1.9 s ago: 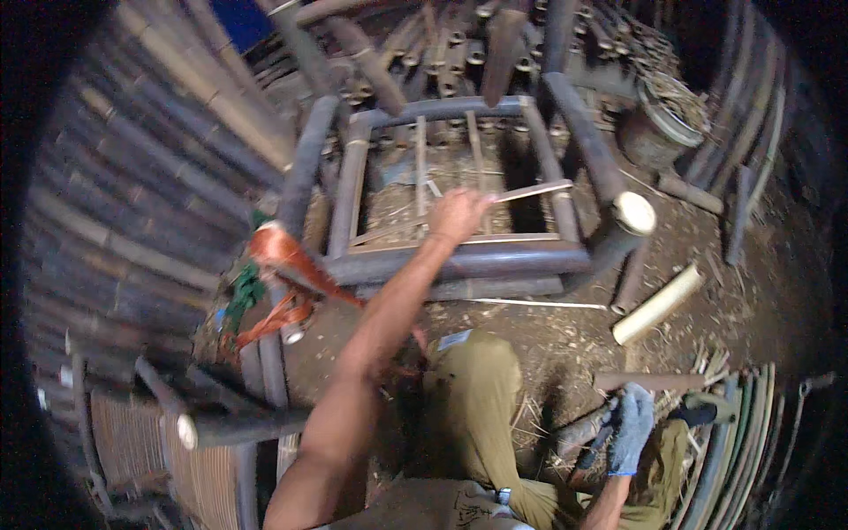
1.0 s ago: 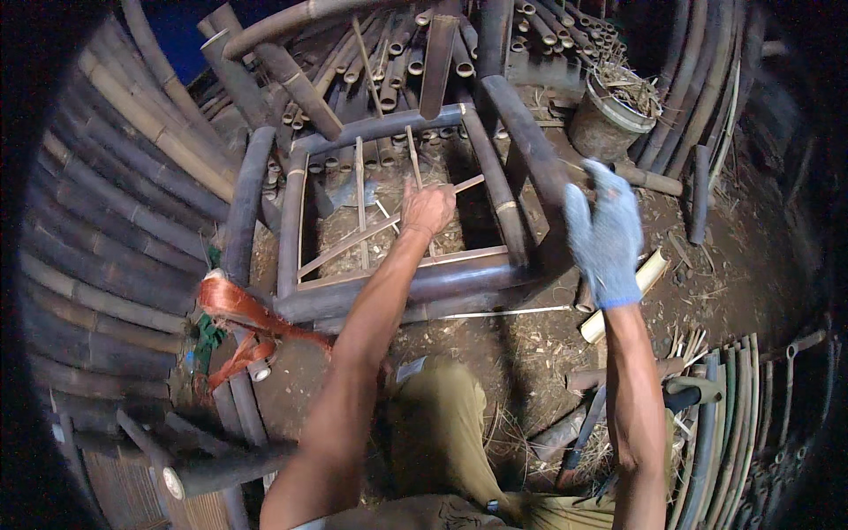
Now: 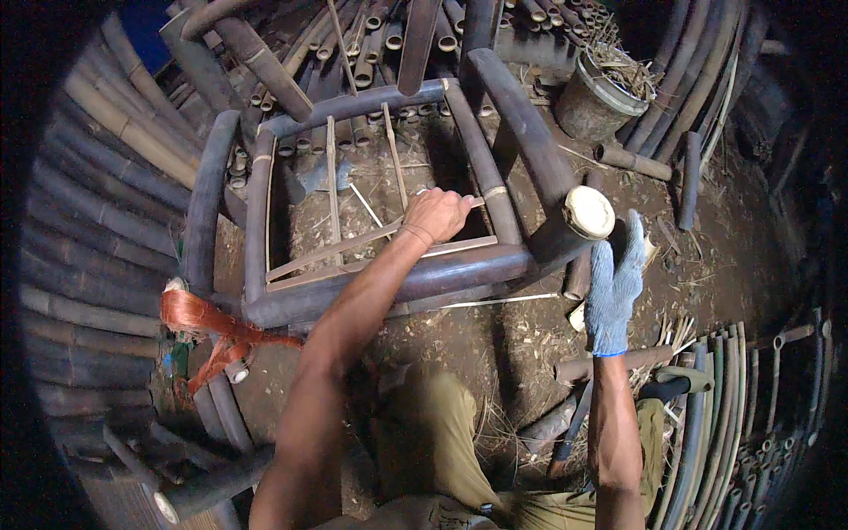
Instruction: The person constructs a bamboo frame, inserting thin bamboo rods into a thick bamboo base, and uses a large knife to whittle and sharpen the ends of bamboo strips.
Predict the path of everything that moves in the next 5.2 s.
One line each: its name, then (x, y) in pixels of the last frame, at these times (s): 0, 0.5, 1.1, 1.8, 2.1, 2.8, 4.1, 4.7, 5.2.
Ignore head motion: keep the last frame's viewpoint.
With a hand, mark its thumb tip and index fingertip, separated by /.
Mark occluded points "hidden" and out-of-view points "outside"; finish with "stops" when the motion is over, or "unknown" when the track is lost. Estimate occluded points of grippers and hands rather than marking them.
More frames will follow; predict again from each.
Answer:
thin bamboo slat: (378, 235) (379, 257) (349, 258) (375, 253) (356, 259) stops
left hand: (471, 199)/(449, 212) (488, 246)/(457, 241) (489, 285)/(468, 222) (320, 320)/(304, 257) (452, 325)/(466, 260) (408, 231)/(414, 226) (412, 234)/(403, 245) (427, 247)/(423, 250) (418, 250)/(413, 249)
right hand: (597, 243)/(631, 216) (597, 197)/(598, 184) (588, 192)/(604, 179) (478, 316)/(473, 319) (577, 407)/(580, 407) (430, 240)/(433, 238) (685, 373)/(703, 346) (454, 262)/(472, 261) (493, 193)/(500, 200)

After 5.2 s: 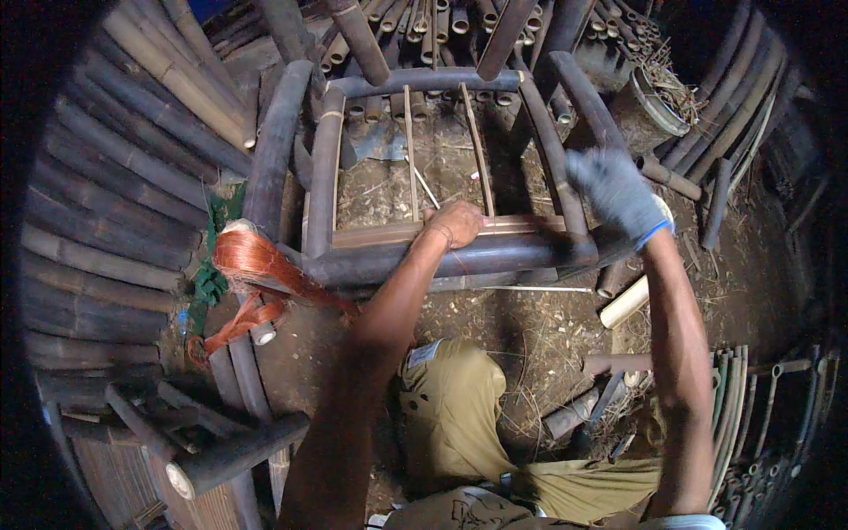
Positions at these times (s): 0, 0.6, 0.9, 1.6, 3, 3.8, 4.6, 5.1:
thin orange string: hidden hidden hidden (496, 191) (756, 322) hidden hidden hidden
left hand: (473, 227)/(466, 226) (470, 218)/(470, 214) (478, 302)/(497, 286) (377, 199)/(371, 188) (487, 281)/(490, 258) (373, 213)/(370, 215) (386, 227)/(378, 215) (591, 318)/(590, 309)
right hand: (572, 180)/(574, 188) (523, 295)/(525, 317) (642, 328)/(638, 331) (581, 217)/(571, 219) (814, 358)/(819, 340) (478, 82)/(463, 111) (511, 302)/(506, 320) (586, 424)/(593, 425)

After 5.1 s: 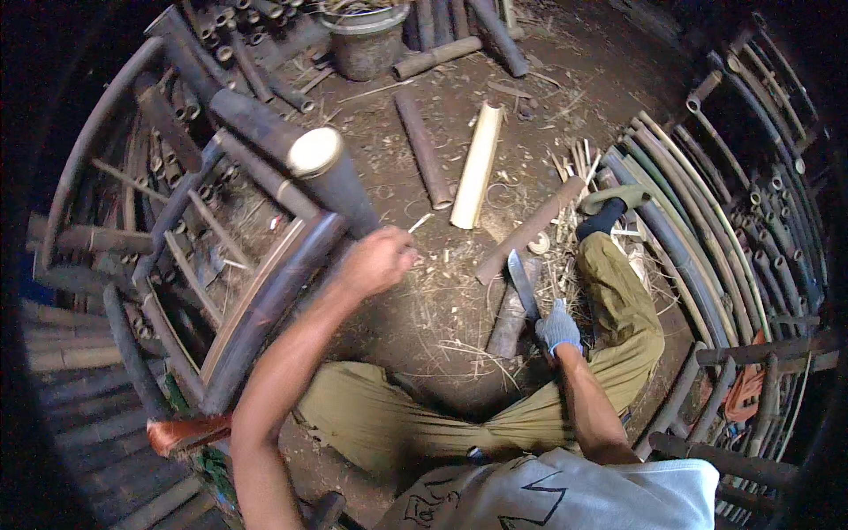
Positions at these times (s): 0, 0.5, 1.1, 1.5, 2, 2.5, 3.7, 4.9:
large knife with wooden handle: (530, 299) (519, 313) (528, 296) (595, 269) (602, 221) (543, 222) (488, 290) (494, 311)
wide brown split bamboo piece: (530, 229) (522, 230) (523, 224) (514, 215) (555, 204) (491, 223) (476, 282) (487, 297)
left hand: (406, 260)/(404, 251) (477, 286)/(468, 268) (476, 287)/(465, 266) (484, 259)/(477, 274) (495, 312)/(502, 313) (513, 177)/(491, 147) (474, 303)/(471, 288) (486, 313)/(481, 305)
right hand: (536, 319)/(547, 313) (573, 332)/(581, 330) (535, 334)/(550, 328) (569, 292)/(570, 285) (582, 229)/(575, 223) (517, 291)/(527, 259) (509, 361)/(501, 341) (514, 375)/(515, 351)

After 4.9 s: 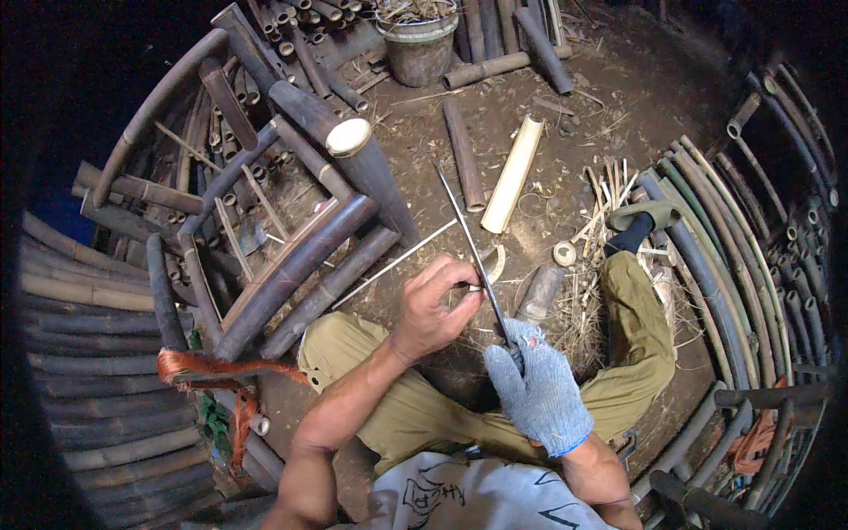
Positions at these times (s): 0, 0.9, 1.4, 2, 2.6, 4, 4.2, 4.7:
large knife with wooden handle: (488, 289) (510, 268) (503, 278) (502, 277) (483, 294) (544, 209) (564, 213) (491, 264)
wide brown split bamboo piece: (489, 281) (477, 286) (479, 290) (479, 290) (483, 289) (576, 226) stops
narrow flat bamboo strip: hidden hidden hidden hidden hidden (484, 242) (476, 235) (476, 266)
left hand: (481, 292)/(475, 280) (472, 297)/(474, 278) (475, 296)/(483, 280) (481, 299)/(481, 282) (472, 306)/(471, 292) (503, 206)/(503, 190) (470, 216)/(468, 201) (475, 269)/(474, 253)
right hand: (493, 351)/(502, 331) (523, 347)/(513, 337) (512, 345)/(502, 339) (511, 343)/(503, 340) (495, 356)/(507, 353) (559, 244)/(578, 240) (552, 268)/(561, 251) (500, 327)/(514, 304)

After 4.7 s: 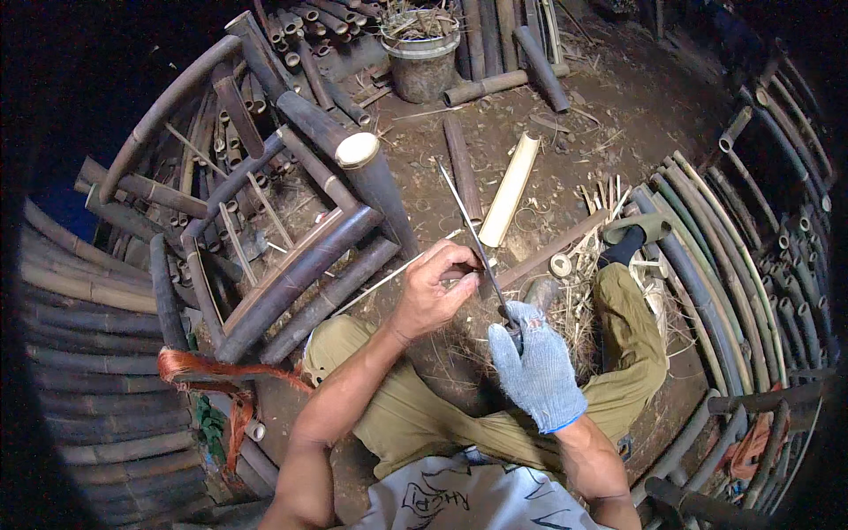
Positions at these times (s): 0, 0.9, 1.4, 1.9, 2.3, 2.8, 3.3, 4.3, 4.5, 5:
large knife with wooden handle: (489, 272) (515, 258) (527, 252) (545, 247) (475, 273) (492, 251) (487, 262) (607, 184) (539, 227) (472, 281)
narrow flat bamboo strip: (474, 274) (478, 262) (480, 256) (436, 290) (471, 186) (473, 249) (472, 269) (459, 296) (466, 240) (474, 210)
left hand: (474, 277)/(473, 262) (579, 218)/(569, 168) (563, 207)/(542, 167) (387, 311)/(379, 307) (437, 306)/(445, 312) (433, 356)/(438, 339) (429, 371)/(434, 351) (395, 408)/(405, 394) (425, 350)/(435, 326) (457, 322)/(457, 296)
right hand: (497, 330)/(510, 309) (505, 311)/(520, 315) (543, 282)/(562, 276) (549, 287)/(561, 269) (487, 305)/(515, 294) (496, 285)/(525, 281) (491, 296)/(520, 292) (606, 213)/(613, 233) (552, 268)/(567, 270) (491, 306)/(514, 304)

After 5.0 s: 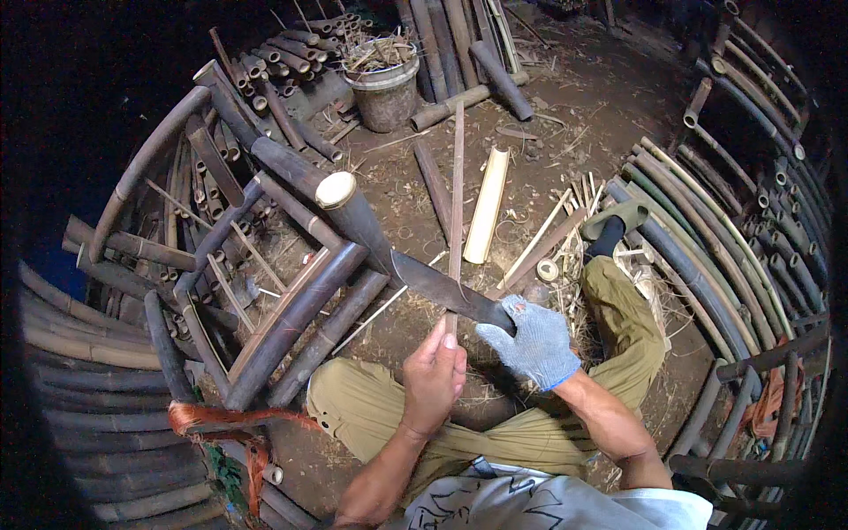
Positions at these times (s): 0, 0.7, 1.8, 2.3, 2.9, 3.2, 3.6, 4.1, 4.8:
large knife with wooden handle: (464, 299) (520, 218) (455, 312) (525, 213) (560, 176) (481, 269) (513, 215) (475, 271) (455, 295)
narrow flat bamboo strip: (456, 232) (439, 297) (448, 269) (490, 317) (420, 299) (368, 392) (455, 356) (453, 340) (451, 327)
left hand: (456, 340)/(452, 316) (419, 397)/(435, 378) (437, 343)/(454, 333) (455, 414)/(459, 391) (406, 409)/(413, 394) (439, 317)/(424, 305) (442, 382)/(455, 371) (441, 386)/(442, 366) (439, 379)/(453, 383)
right hand: (486, 320)/(507, 314) (533, 253)/(548, 258) (479, 336)/(502, 325) (530, 247)/(546, 256) (559, 210)/(557, 237) (465, 292)/(473, 312) (508, 244)/(518, 253) (489, 295)/(516, 286) (474, 322)/(499, 310)

